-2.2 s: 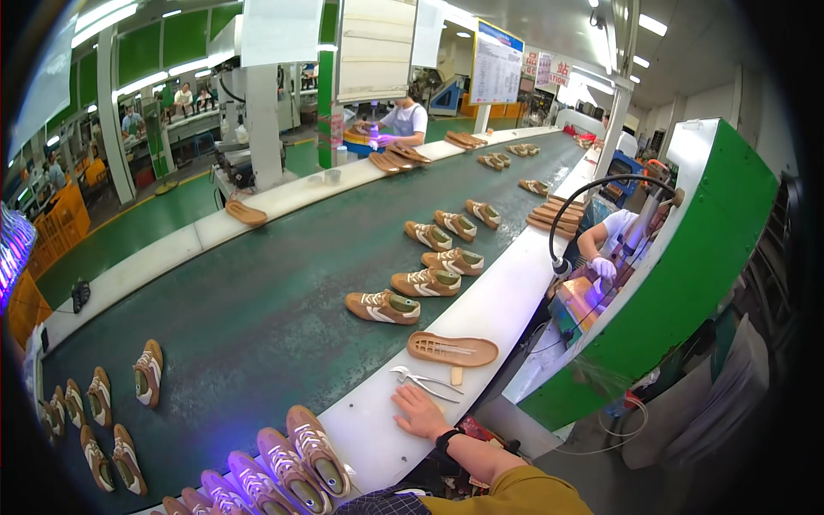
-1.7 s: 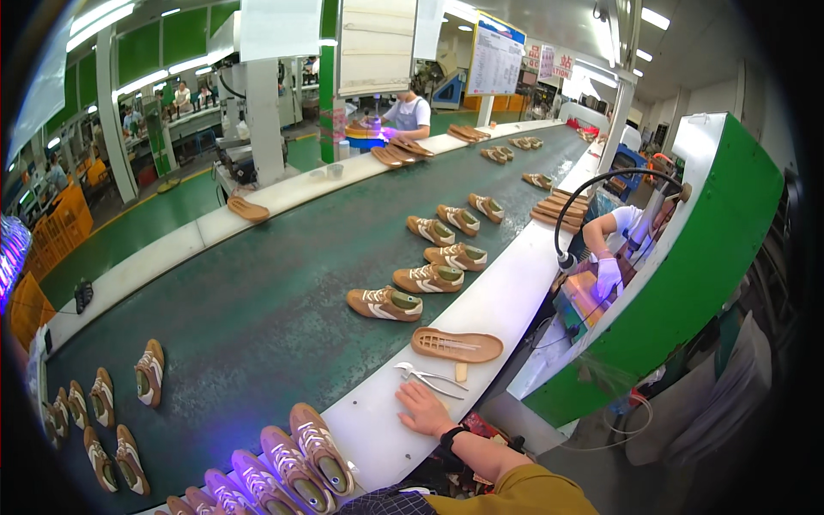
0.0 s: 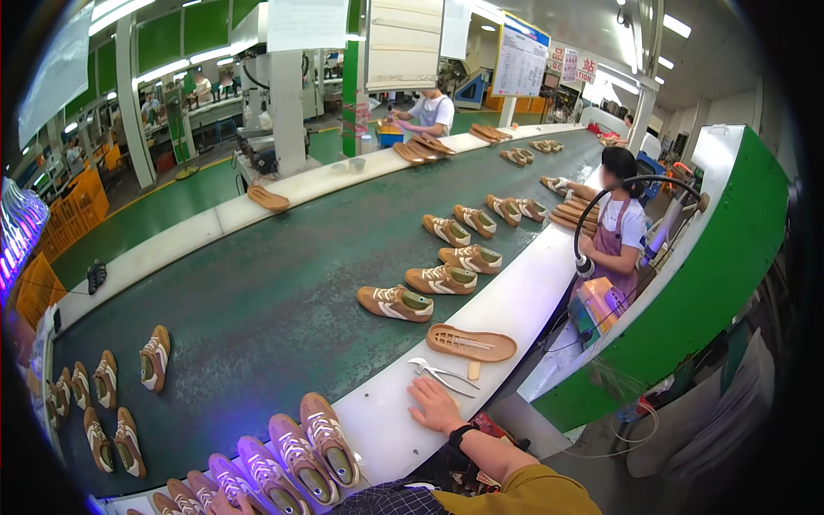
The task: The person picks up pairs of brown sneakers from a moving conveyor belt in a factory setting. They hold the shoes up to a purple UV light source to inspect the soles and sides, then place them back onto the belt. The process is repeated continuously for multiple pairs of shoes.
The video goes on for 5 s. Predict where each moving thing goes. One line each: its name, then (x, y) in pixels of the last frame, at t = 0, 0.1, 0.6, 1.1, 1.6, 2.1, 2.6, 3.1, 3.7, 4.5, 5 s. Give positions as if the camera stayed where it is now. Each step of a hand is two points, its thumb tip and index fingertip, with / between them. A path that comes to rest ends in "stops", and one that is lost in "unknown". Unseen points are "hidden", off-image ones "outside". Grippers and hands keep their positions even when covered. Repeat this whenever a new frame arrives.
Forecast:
brown sneaker with white stripes: (395, 304) (395, 304) (395, 304) (395, 304) (395, 304) (395, 304) (395, 304) (395, 304) (377, 313) (364, 409) (364, 409)
brown sneaker with white stripes: (440, 281) (440, 281) (440, 281) (440, 281) (440, 281) (440, 281) (440, 281) (440, 281) (440, 281) (429, 281) (425, 290)
left hand: (244, 494)/(225, 490) (243, 494)/(224, 490) (241, 495)/(223, 490) (241, 498)/(223, 491) (239, 497)/(223, 491) (249, 485)/(228, 475) (351, 454)/(316, 435) (345, 463)/(321, 458) (345, 462)/(316, 450) (379, 444)/(362, 416) (382, 436)/(361, 413)

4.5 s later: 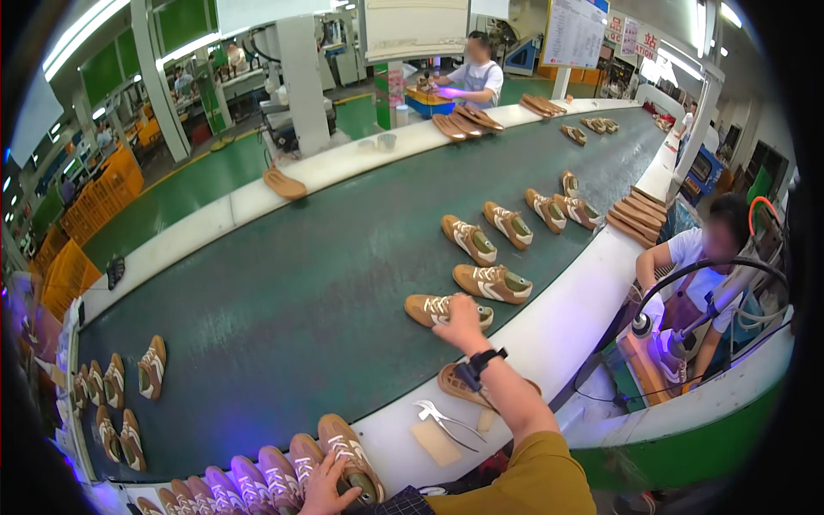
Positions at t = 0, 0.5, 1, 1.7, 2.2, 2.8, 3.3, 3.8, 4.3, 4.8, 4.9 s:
brown sneaker with white stripes: (445, 313) (444, 314) (412, 381) (378, 445) stops
brown sneaker with white stripes: (492, 283) (492, 283) (492, 283) (492, 283) (492, 283) (471, 294) (423, 372) (413, 434) stops
brown sneaker with white stripes: (469, 239) (469, 239) (469, 239) (469, 239) (469, 239) (469, 239) (469, 239) (469, 239) (446, 241) stops
right hand: (435, 329)/(447, 310) (453, 327)/(462, 309) (420, 391)/(436, 377) (448, 347)/(460, 329) (487, 285)/(506, 268) (486, 306)/(496, 288) (431, 383)/(449, 370) (434, 387)/(446, 382) (456, 267)/(468, 244) stops

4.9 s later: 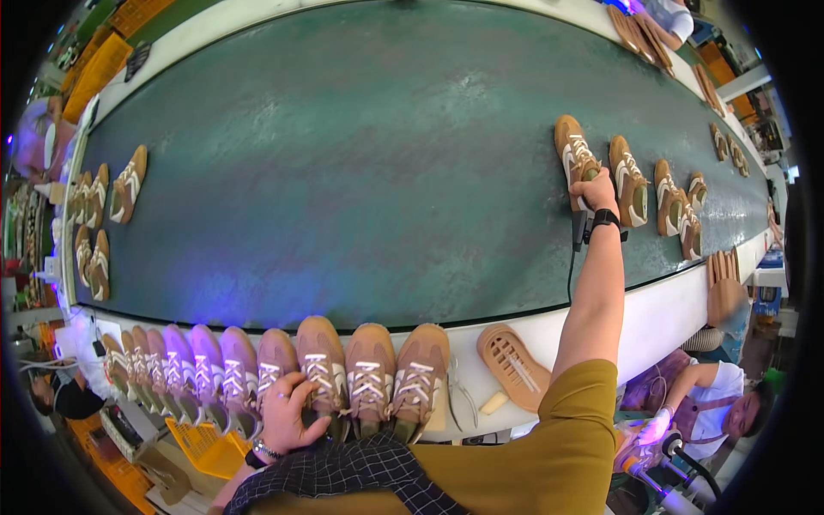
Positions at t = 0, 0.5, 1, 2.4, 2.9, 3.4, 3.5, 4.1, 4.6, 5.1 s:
brown sneaker with white stripes: (418, 381) (418, 381) (418, 381) (262, 411) (237, 406) (229, 389) (225, 393) (210, 377) (214, 375) (204, 380)
brown sneaker with white stripes: (578, 162) (547, 216) (524, 352) (337, 366) (296, 371) (291, 353) (290, 354) (292, 371) (255, 359) (254, 360)
left hand: (329, 419)/(313, 386) (334, 390)/(325, 354) (436, 349)/(423, 309) (208, 401)/(230, 405) (201, 423)/(215, 406) (194, 402)/(210, 392) (191, 403)/(205, 395) (176, 379)/(189, 375) (176, 378)/(197, 369) (177, 395)/(191, 373)
right hand: (572, 189)/(591, 174) (548, 246)/(551, 238) (523, 421)/(515, 374) (343, 465)/(316, 394) (296, 464)/(271, 392) (285, 431)/(267, 379) (282, 430)/(262, 378) (284, 445)/(277, 387) (236, 443)/(236, 383) (229, 419)/(216, 375)

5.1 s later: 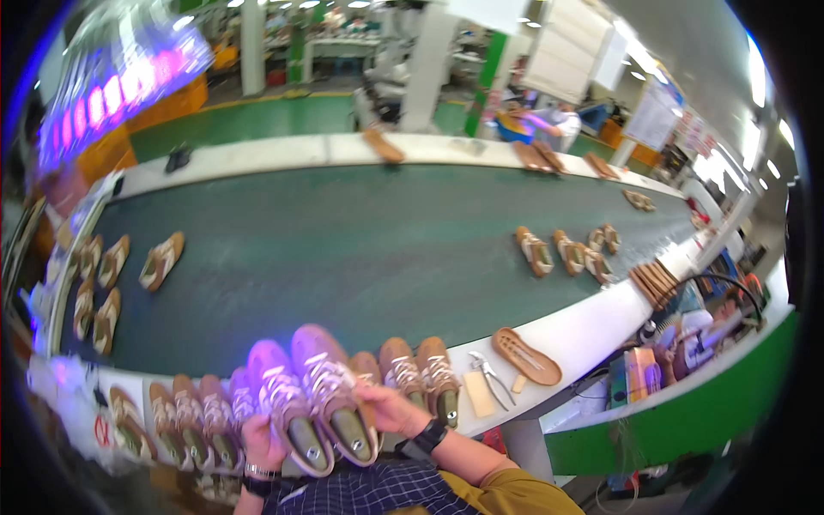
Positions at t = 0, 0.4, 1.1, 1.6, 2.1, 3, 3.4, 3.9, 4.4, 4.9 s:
brown sneaker with white stripes: (438, 380) (438, 380) (438, 380) (438, 380) (438, 380) (438, 380) (438, 380) (438, 380) (438, 380) (466, 386)
brown sneaker with white stripes: (288, 407) (259, 374) (265, 380) (266, 382) (272, 381) (205, 321) stops
brown sneaker with white stripes: (335, 393) (388, 336) (385, 348) (386, 353) (381, 364) (286, 249) (274, 253) stops
brown sneaker with white stripes: (534, 251) (534, 251) (534, 251) (534, 251) (534, 251) (534, 251) (534, 251) (534, 251) (501, 234) (514, 262)
left hand: (264, 413)/(284, 393) (238, 380)/(242, 358) (251, 384)/(256, 372) (252, 386)/(255, 375) (244, 371)/(252, 355) (225, 342)/(228, 339) (268, 386)/(267, 381) (365, 389)/(363, 381) (427, 356)/(410, 342) (467, 390)/(465, 370)
right hand: (359, 390)/(331, 372) (387, 341)/(376, 323) (384, 353)/(375, 346) (382, 357)/(374, 351) (380, 356)/(363, 348) (305, 246)/(290, 247) (337, 311)/(339, 309) (499, 277)/(518, 261) (489, 284)/(503, 261) (502, 313)/(507, 298)

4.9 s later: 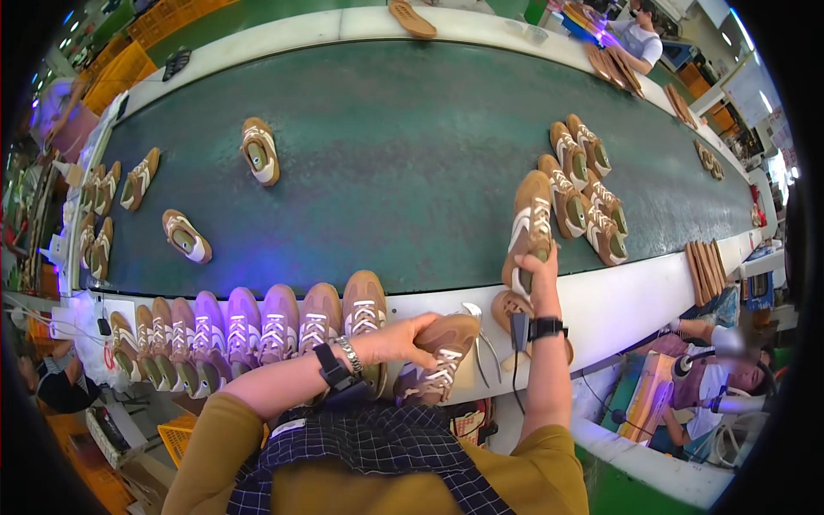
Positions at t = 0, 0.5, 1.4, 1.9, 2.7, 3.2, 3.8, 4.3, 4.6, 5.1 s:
brown sneaker with white stripes: (438, 359) (445, 376) (263, 346) (221, 370) (254, 346) (232, 320) (238, 323) (237, 324) (250, 334) (249, 338)
brown sneaker with white stripes: (529, 232) (537, 308) (274, 371) (215, 373) (240, 380) (303, 339) (330, 324) (340, 327) (400, 334) (439, 342)
left hand: (438, 363)/(451, 328) (455, 374)/(454, 369) (237, 339)/(281, 350) (205, 370)/(235, 372) (227, 342)/(261, 329) (216, 325)/(225, 303) (224, 328)/(235, 308) (226, 330)/(236, 310) (226, 337)/(241, 316) (226, 345)/(248, 325)
right hand: (521, 259)/(535, 236) (525, 307)/(525, 289) (379, 380)/(357, 324) (313, 387)/(293, 343) (309, 356)/(291, 333) (349, 321)/(357, 290) (354, 318)/(359, 296) (355, 327)/(359, 303) (424, 324)/(401, 306) (467, 346)/(467, 344)

